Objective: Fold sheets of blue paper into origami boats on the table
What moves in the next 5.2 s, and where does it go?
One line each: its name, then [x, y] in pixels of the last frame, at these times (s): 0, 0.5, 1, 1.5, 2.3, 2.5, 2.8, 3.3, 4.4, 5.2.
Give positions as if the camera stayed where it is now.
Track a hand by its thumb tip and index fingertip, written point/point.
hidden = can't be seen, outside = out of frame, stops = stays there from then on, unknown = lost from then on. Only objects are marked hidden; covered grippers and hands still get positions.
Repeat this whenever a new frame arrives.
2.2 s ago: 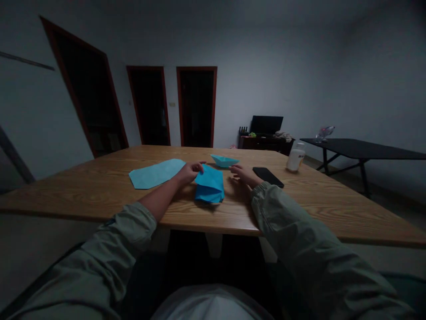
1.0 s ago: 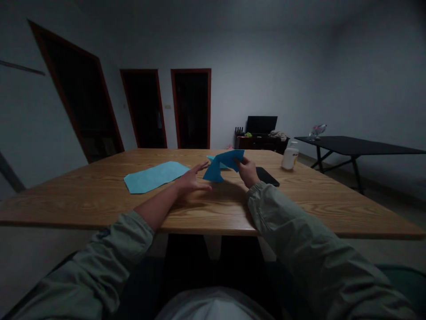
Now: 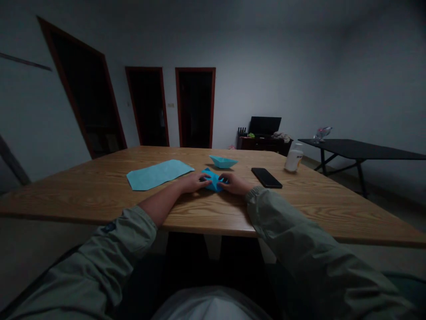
bright blue origami paper: [213, 180] [216, 180] [220, 191] [212, 185] [212, 184] [213, 183] [214, 184] [214, 184] [209, 177] [215, 179]
left hand: [210, 184]/[212, 179] [207, 185]/[210, 184] [212, 191]/[212, 189] [212, 200]/[215, 186] [194, 185]/[199, 182] [193, 185]/[197, 184] [194, 182]/[197, 177] [195, 181]/[197, 176] [207, 175]/[204, 177] [201, 184]/[207, 181]
right hand: [217, 185]/[218, 182] [221, 189]/[216, 185] [222, 183]/[217, 174] [216, 195]/[214, 186] [229, 190]/[223, 185] unknown

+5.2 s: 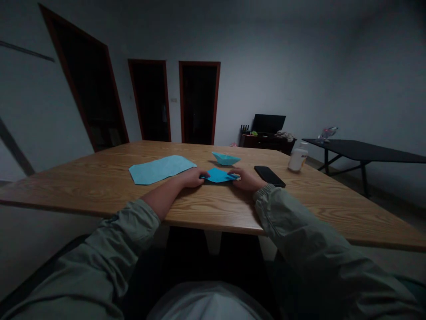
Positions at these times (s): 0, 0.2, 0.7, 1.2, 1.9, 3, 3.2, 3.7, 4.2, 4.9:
bright blue origami paper: [218, 176] [216, 177] [216, 176] [216, 175] [215, 176] [215, 175] [214, 174] [215, 171] [214, 161] [211, 160]
left hand: [203, 181]/[210, 177] [201, 177]/[204, 171] [201, 176]/[198, 174] [200, 174]/[199, 171] [201, 174]/[202, 173] [198, 172]/[200, 168] [199, 173]/[198, 171] [212, 171]/[207, 168] [217, 162]/[209, 152] [212, 165]/[208, 159]
right hand: [234, 182]/[227, 175] [232, 179]/[229, 180] [233, 176]/[236, 175] [233, 180]/[233, 181] [233, 181]/[231, 183] [233, 177]/[229, 174] [232, 178]/[229, 173] [219, 178]/[219, 165] [215, 168]/[219, 154] [211, 168]/[213, 152]

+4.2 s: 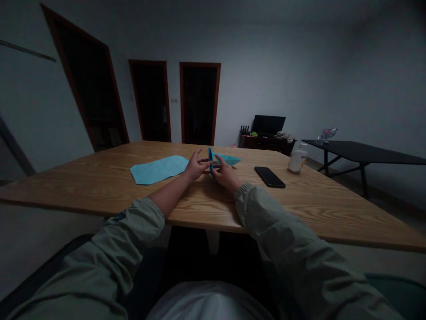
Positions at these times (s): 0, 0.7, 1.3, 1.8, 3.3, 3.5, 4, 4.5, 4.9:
bright blue origami paper: [211, 162] [207, 160] [209, 160] [211, 180] [212, 165] [212, 173] [210, 179] [208, 163] [210, 163]
left hand: [213, 163]/[206, 153] [208, 165]/[205, 159] [208, 163]/[205, 155] [201, 180]/[207, 176] [207, 169]/[211, 165] [209, 174]/[211, 168] [204, 175]/[203, 179] [213, 169]/[213, 168] [213, 166]/[211, 159]

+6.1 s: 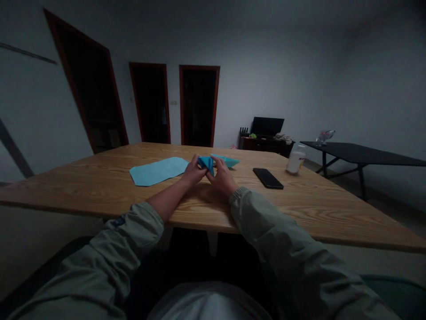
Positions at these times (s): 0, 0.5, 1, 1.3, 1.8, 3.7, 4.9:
bright blue origami paper: [207, 164] [209, 163] [209, 164] [211, 165] [212, 172] [205, 172] [203, 170]
left hand: [207, 167]/[203, 163] [200, 166]/[201, 165] [206, 172]/[204, 157] [210, 168]/[210, 163] [213, 176]/[212, 167] unknown
right hand: [208, 172]/[210, 156] [218, 167]/[214, 162] [216, 164]/[215, 160] [217, 164]/[217, 161] [213, 173]/[213, 172] [203, 177]/[209, 161] [202, 174]/[199, 165]

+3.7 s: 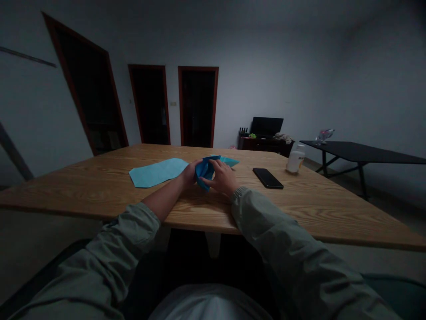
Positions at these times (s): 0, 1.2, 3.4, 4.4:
bright blue origami paper: [204, 172] [202, 170] [224, 170] [228, 169]
pale blue origami paper: [158, 172] [158, 172] hidden [216, 168]
right hand: [202, 178]/[208, 161] [201, 175]/[198, 165] [235, 171]/[236, 168] [216, 158]/[212, 161]

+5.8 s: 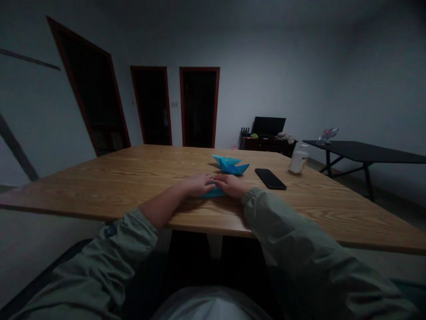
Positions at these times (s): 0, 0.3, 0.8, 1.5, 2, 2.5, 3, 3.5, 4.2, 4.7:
pale blue origami paper: [210, 189] [211, 188] [212, 185] [214, 182] [213, 186] [213, 188] [213, 188] [213, 186] [215, 186] [216, 173]
left hand: [212, 188]/[213, 181] [214, 198]/[213, 183] [212, 176]/[209, 182] [202, 179]/[203, 174] [210, 195]/[215, 186] [197, 196]/[202, 189] [196, 187]/[198, 184] [198, 185]/[200, 185] [206, 191]/[206, 182] [205, 171]/[200, 163]
right hand: [215, 183]/[212, 182] [217, 194]/[213, 187] [219, 180]/[218, 181] [229, 179]/[227, 179] [221, 192]/[215, 185] [230, 193]/[225, 191] [234, 187]/[231, 178] [231, 188]/[225, 185] [228, 185]/[228, 183] [225, 173]/[225, 174]

